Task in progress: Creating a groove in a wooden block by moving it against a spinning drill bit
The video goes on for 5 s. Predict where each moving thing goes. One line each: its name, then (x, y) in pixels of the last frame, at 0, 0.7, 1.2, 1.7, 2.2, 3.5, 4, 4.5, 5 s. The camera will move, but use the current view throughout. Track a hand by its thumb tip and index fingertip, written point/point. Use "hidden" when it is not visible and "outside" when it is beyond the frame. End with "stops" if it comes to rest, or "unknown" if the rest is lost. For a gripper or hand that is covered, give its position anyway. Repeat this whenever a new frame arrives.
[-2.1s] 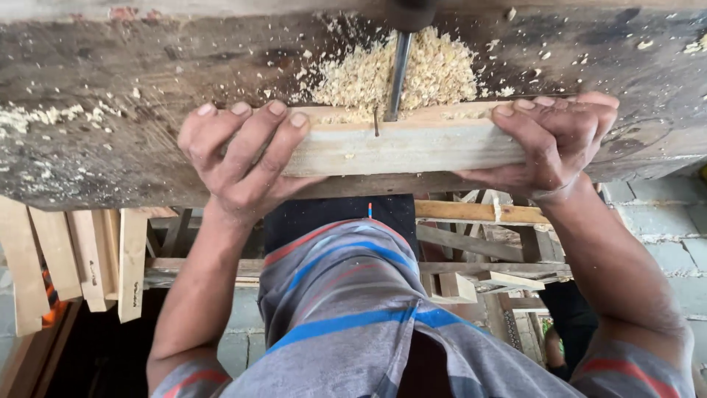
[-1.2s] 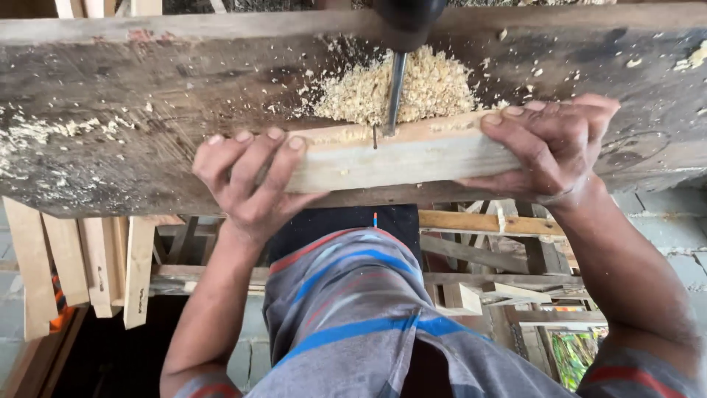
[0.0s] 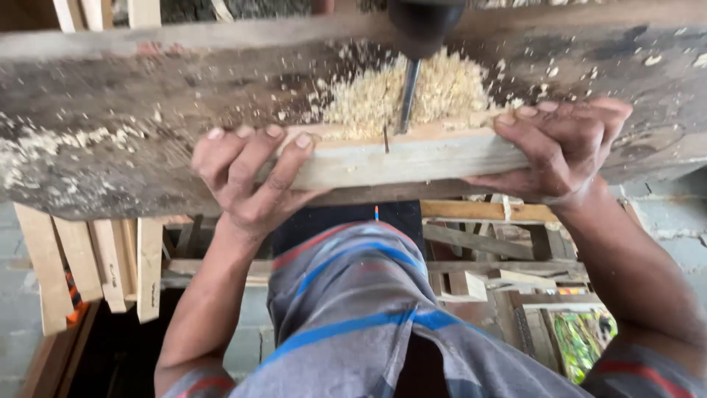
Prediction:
pale wooden block: (403, 157) (445, 155) (408, 159) (416, 172) (378, 199) (384, 187) (387, 197) (379, 189) (374, 180)
left hand: (336, 188)/(304, 147) (368, 178)/(335, 136) (333, 193)/(293, 145) (342, 201)/(304, 159) (407, 222)/(408, 188) (344, 223)/(329, 166) (352, 226)/(334, 178) (347, 232)/(324, 167) (339, 231)/(319, 159)
right hand: (459, 185)/(503, 128) (489, 184)/(540, 127) (457, 183)/(504, 126) (470, 190)/(516, 135) (417, 214)/(443, 177) (436, 205)/(477, 155) (444, 219)/(475, 167) (439, 210)/(482, 156) (443, 195)/(487, 142)

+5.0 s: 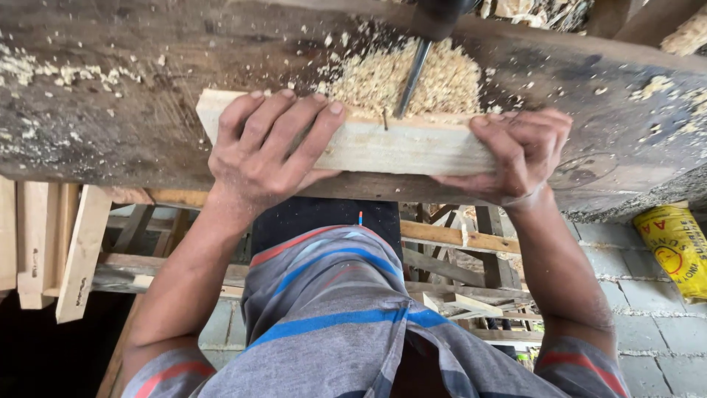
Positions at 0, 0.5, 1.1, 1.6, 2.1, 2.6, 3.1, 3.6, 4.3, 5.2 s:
pale wooden block: (381, 143) (397, 157) (404, 142) (412, 150) (404, 147) (429, 147) (396, 146) (448, 148) (408, 148) (364, 171)
left hand: (350, 177)/(338, 108) (361, 184)/(346, 129) (370, 168)/(357, 108) (372, 175)/(357, 116) (365, 171)/(324, 103) (389, 164)/(366, 110) (357, 170)/(325, 109) (385, 148)/(382, 135) (367, 169)/(323, 113) (341, 195)/(329, 145)
right hand: (435, 173)/(481, 124) (440, 185)/(482, 133) (447, 177)/(494, 123) (456, 177)/(490, 125) (449, 171)/(494, 116) (468, 180)/(518, 125) (440, 178)/(488, 119) (472, 175)/(527, 123) (445, 183)/(491, 122) (407, 202)/(455, 153)

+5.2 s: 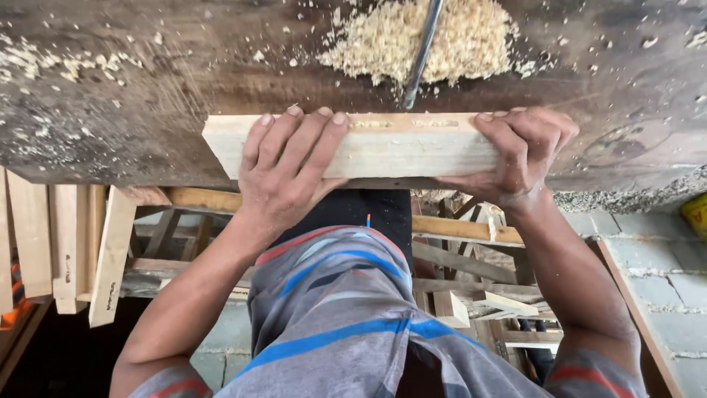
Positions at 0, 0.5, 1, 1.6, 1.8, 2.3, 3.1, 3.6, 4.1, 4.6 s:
pale wooden block: (381, 148) (388, 129) (388, 119) (393, 105) (395, 105) (401, 118) (400, 114) (406, 120) (409, 101) (407, 108)
left hand: (357, 174)/(340, 120) (361, 161)/(349, 96) (366, 147)/(350, 83) (366, 131)/(353, 69) (366, 131)/(354, 65) (373, 153)/(346, 79) (373, 145)/(352, 88) (375, 143)/(349, 78) (381, 131)/(355, 71) (376, 132)/(348, 73)
right hand: (431, 181)/(483, 122) (442, 166)/(496, 102) (446, 157)/(498, 96) (452, 146)/(508, 78) (456, 141)/(509, 73) (453, 155)/(509, 90) (453, 157)/(506, 93) (459, 151)/(511, 85) (463, 146)/(513, 74) (466, 140)/(514, 67)

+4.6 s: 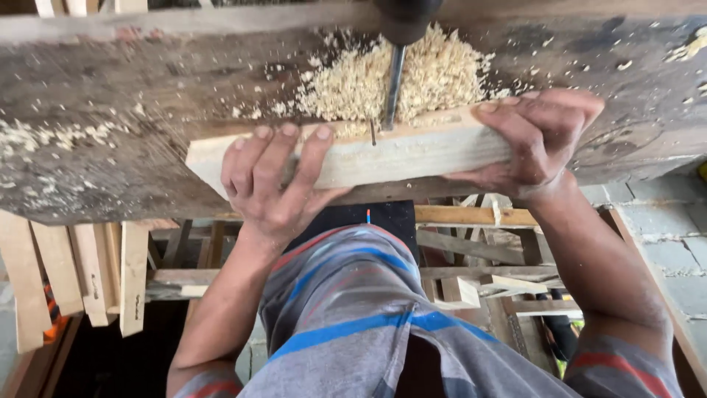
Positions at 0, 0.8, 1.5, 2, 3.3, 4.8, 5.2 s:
pale wooden block: (384, 155) (367, 166) (368, 156) (361, 151) (365, 160) (361, 148) (365, 164)
left hand: (355, 182)/(323, 128) (346, 191)/(321, 145) (343, 180)/(318, 135) (338, 184)/(315, 126) (343, 187)/(315, 141) (339, 183)/(320, 121) (341, 188)/(313, 146)
right hand: (445, 180)/(489, 107) (425, 189)/(465, 132) (429, 185)/(466, 123) (427, 182)/(469, 119) (420, 185)/(462, 125) (424, 182)/(474, 121) (420, 185)/(458, 127)

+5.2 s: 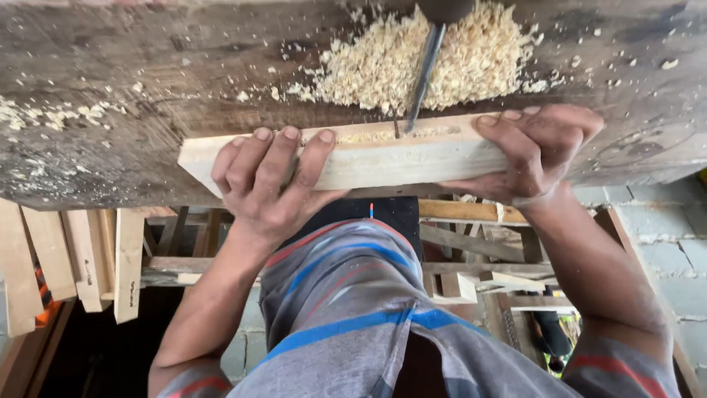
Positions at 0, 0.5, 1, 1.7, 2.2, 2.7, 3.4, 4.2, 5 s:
pale wooden block: (381, 158) (384, 149) (383, 154) (374, 147) (373, 138) (376, 145) (380, 148) (378, 146) (391, 138)
left hand: (355, 185)/(325, 138) (358, 178)/(326, 126) (355, 181)/(326, 133) (353, 174)/(322, 122) (347, 178)/(324, 110) (350, 187)/(322, 118) (356, 175)/(315, 118) (353, 173)/(316, 120) (354, 181)/(326, 122)
right hand: (438, 182)/(484, 119) (441, 177)/(494, 112) (442, 178)/(488, 114) (440, 179)/(489, 111) (445, 175)/(498, 113) (441, 183)/(497, 110) (442, 173)/(500, 104) (445, 171)/(497, 101) (448, 168)/(504, 106)

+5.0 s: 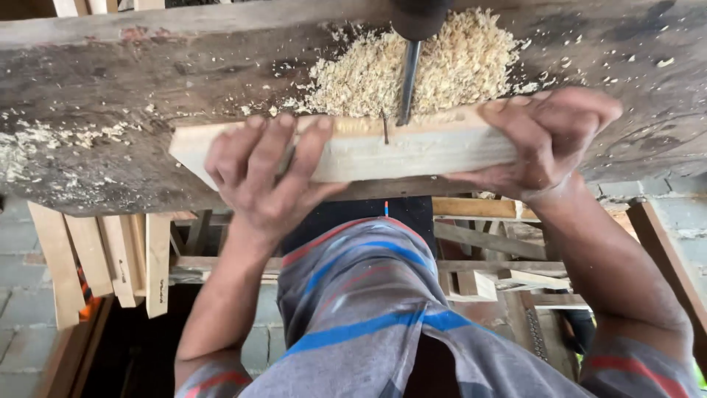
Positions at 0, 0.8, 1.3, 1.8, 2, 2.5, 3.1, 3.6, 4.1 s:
pale wooden block: (384, 150) (384, 154) (395, 155) (390, 146) (385, 147) (379, 150) (369, 154) (371, 153) (362, 200)
left hand: (350, 191)/(322, 138) (352, 187)/(332, 132) (366, 177)/(330, 132) (366, 174)/(337, 126) (359, 176)/(334, 122) (348, 188)/(327, 127) (346, 186)/(325, 125) (340, 192)/(312, 120) (318, 268)/(252, 191)
right hand: (442, 176)/(492, 116) (441, 186)/(491, 121) (450, 184)/(496, 115) (452, 178)/(497, 108) (451, 180)/(496, 106) (445, 177)/(496, 114) (441, 180)/(489, 116) (444, 179)/(500, 111) (460, 223)/(507, 141)

